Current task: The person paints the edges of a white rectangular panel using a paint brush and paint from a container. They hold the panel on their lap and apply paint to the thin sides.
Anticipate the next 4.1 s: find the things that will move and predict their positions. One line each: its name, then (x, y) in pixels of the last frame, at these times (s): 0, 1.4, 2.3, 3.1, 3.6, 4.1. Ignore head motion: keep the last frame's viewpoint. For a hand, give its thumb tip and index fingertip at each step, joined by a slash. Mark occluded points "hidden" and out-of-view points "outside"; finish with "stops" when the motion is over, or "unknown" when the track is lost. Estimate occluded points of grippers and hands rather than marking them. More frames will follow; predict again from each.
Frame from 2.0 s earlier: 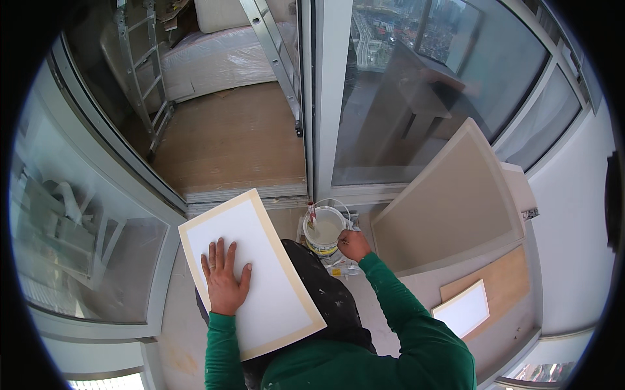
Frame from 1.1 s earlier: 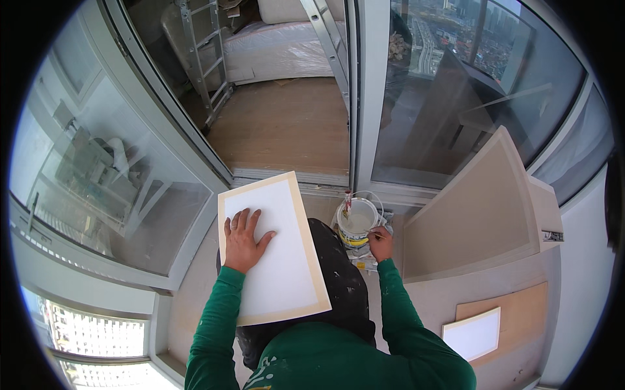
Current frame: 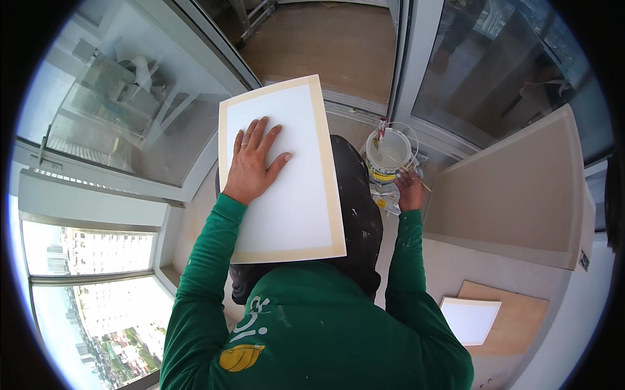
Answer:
white panel with masking-taped border: (280, 174) hidden (280, 155) (285, 156) (284, 156) hidden
thin wooden-handled paintbrush: (416, 178) (393, 117) (419, 171) (396, 117) (384, 120) (382, 118)
right hand: (411, 172)/(408, 168) (386, 115)/(382, 112) (409, 167)/(411, 167) (388, 115)/(386, 111) (371, 120)/(369, 113) (368, 117)/(367, 111)

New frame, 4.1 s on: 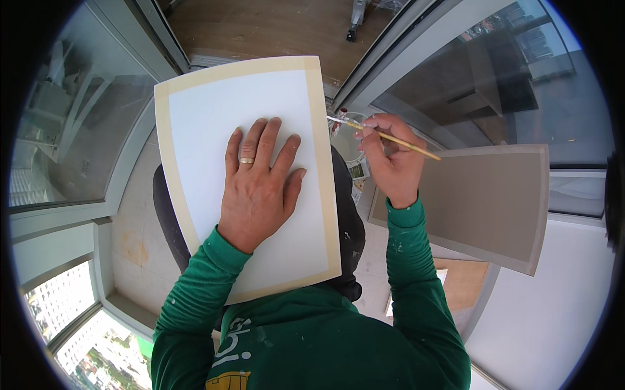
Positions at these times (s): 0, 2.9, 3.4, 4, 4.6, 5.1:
thin wooden-handled paintbrush: (385, 136) (384, 143) (383, 151) (383, 138) (382, 132) (382, 154)
right hand: (366, 130)/(366, 124) (366, 137)/(366, 130) (363, 146)/(363, 140) (362, 132)/(362, 128) (360, 123)/(361, 118) (360, 149)/(361, 142)

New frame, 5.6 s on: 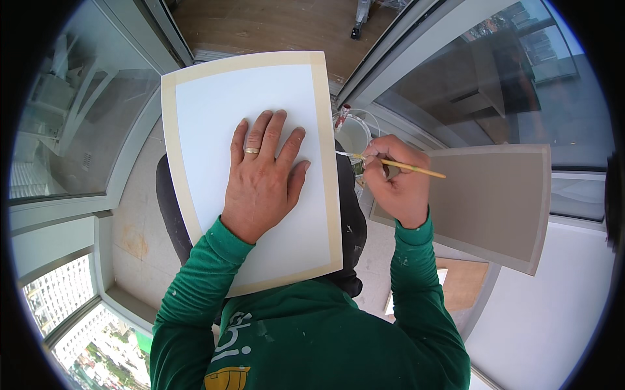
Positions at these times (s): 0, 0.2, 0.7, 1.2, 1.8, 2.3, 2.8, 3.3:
thin wooden-handled paintbrush: (392, 163) (389, 159) (386, 146) (383, 133) (382, 133) (384, 160) (383, 170) (383, 181)
right hand: (370, 162)/(372, 154) (369, 158)/(371, 150) (365, 143)/(365, 135) (362, 125)/(364, 120) (363, 125)/(364, 119) (365, 154)/(366, 144) (363, 164)/(364, 154) (364, 176)/(366, 166)

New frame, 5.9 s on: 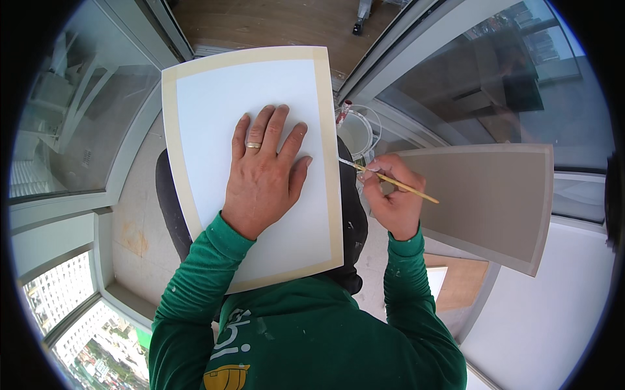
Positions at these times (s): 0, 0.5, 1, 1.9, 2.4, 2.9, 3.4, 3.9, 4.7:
white panel with masking-taped border: (258, 168) (258, 167) (258, 167) (259, 166) (258, 167) (258, 168) (259, 168) (248, 161) (237, 154)
thin wooden-handled paintbrush: (389, 179) (388, 177) (386, 184) (388, 184) (387, 183) (392, 186) (390, 188) (369, 126) (367, 143)
right hand: (367, 173)/(370, 167) (368, 172)/(370, 164) (367, 179)/(370, 172) (367, 180)/(371, 172) (367, 178)/(370, 171) (372, 183)/(375, 176) (369, 184)/(372, 177) (358, 130)/(362, 127) (334, 134)/(336, 137)

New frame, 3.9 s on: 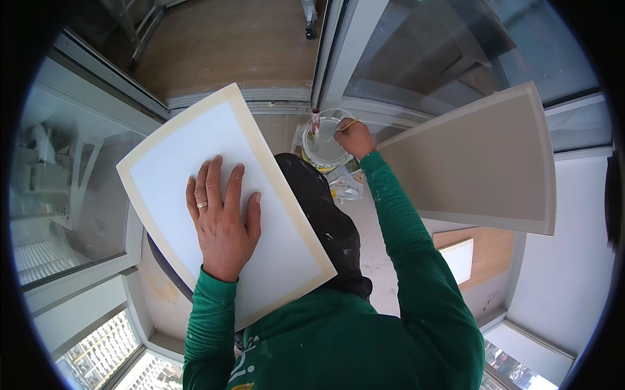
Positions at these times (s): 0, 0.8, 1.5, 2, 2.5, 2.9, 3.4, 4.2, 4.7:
thin wooden-handled paintbrush: (347, 127) (350, 144) (352, 160) (358, 171) (372, 168) (374, 183) (364, 186) stops
left hand: (248, 196)/(238, 169) (237, 197)/(225, 172) (255, 190)/(246, 163) (262, 187)/(253, 161) unknown
right hand: (336, 134)/(340, 130) (320, 144)/(323, 146) (346, 159)/(346, 156) (352, 167)/(350, 161) (362, 166)/(361, 161) (362, 184)/(362, 172) (341, 188)/(341, 180) stops

